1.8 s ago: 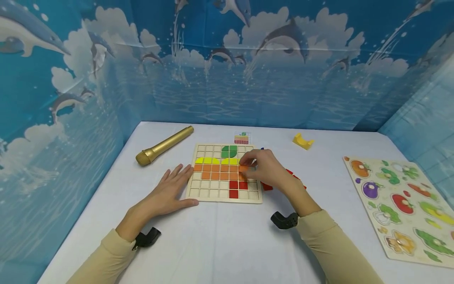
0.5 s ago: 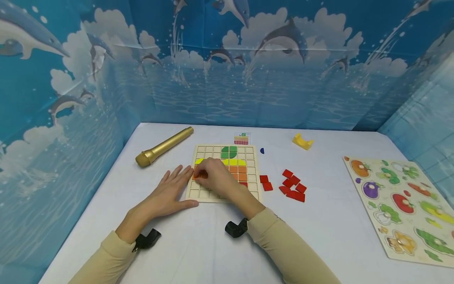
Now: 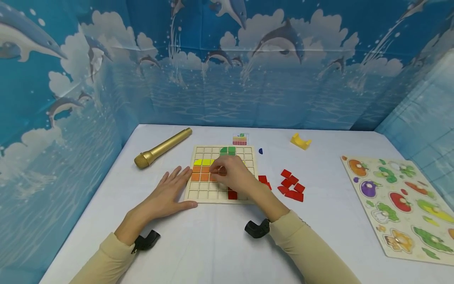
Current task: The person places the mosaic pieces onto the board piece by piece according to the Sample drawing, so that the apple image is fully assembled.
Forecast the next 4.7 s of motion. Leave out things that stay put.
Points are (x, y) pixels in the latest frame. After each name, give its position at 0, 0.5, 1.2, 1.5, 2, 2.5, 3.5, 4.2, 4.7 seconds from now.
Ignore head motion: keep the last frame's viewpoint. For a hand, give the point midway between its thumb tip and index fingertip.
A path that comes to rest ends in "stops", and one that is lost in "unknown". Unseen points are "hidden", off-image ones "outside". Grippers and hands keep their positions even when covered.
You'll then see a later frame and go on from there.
red square tile: (262, 179) (262, 179) (262, 179) (263, 177) (262, 173) (243, 181) (222, 185) stops
right hand: (217, 175) (251, 171) (267, 177) (267, 176) (266, 175) (249, 183) (228, 189) (240, 181) (270, 185)

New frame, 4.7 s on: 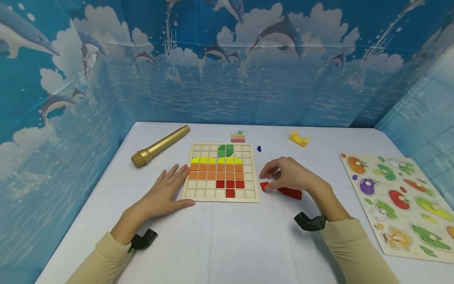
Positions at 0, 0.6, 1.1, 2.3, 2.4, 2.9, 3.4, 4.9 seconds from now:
red square tile: (265, 186) (264, 185) (250, 177) (210, 183) stops
red square tile: (284, 171) (284, 171) (284, 171) (284, 171) (284, 171) (284, 171) hidden (253, 168)
right hand: (269, 183) (271, 186) (256, 178) (216, 186) (216, 184) (245, 169) (280, 164) (255, 170)

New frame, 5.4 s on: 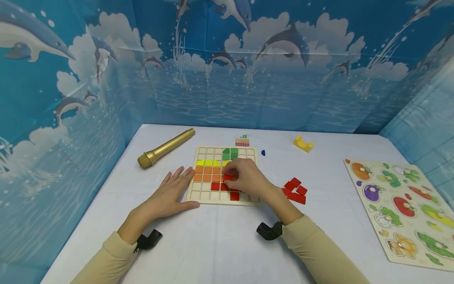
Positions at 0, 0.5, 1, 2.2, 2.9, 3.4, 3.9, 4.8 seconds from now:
red square tile: (229, 178) (210, 184) (206, 186) stops
red square tile: (295, 182) (295, 182) (295, 182) hidden (296, 182) (297, 182) (299, 178) (230, 180)
right hand: (230, 179) (212, 186) (209, 188) (265, 178) (296, 184) (301, 184) (301, 179) (233, 182)

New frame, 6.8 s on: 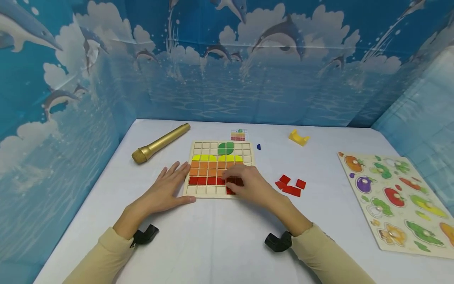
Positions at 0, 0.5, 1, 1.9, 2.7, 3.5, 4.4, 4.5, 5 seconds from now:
red quarter-circle tile: (279, 185) (280, 184) (281, 184) (278, 181) (261, 180) (206, 183) (191, 188) stops
right hand: (231, 182) (274, 182) (285, 185) (282, 182) (262, 181) (208, 185) (193, 189) (193, 190) (197, 191)

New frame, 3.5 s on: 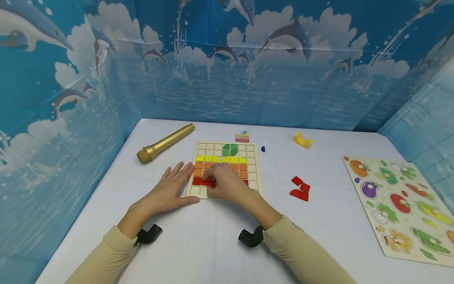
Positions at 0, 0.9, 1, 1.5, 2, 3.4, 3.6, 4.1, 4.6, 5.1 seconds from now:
red quarter-circle tile: (210, 184) (195, 188) stops
red square tile: (297, 181) (297, 181) (297, 181) (297, 181) (297, 181) (285, 178) (269, 179) (232, 184) (215, 189) (215, 189)
right hand: (212, 185) (197, 189) (197, 190) (201, 191) (235, 184) (288, 177) (272, 179) (232, 186) (216, 188) (215, 191)

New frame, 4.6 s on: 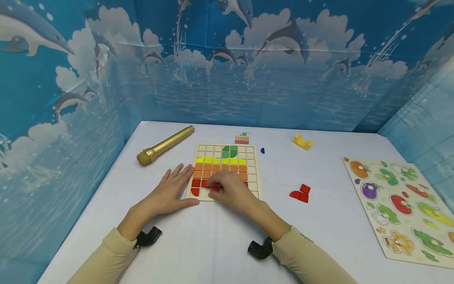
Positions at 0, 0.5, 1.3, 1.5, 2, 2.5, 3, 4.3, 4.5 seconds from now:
red square tile: (305, 189) (305, 189) (305, 189) (305, 189) (305, 189) (310, 191) (310, 194) (245, 188) (233, 189)
right hand: (216, 190) (215, 192) (276, 184) (292, 189) (307, 195) (311, 194) (316, 194) (254, 190) (241, 191)

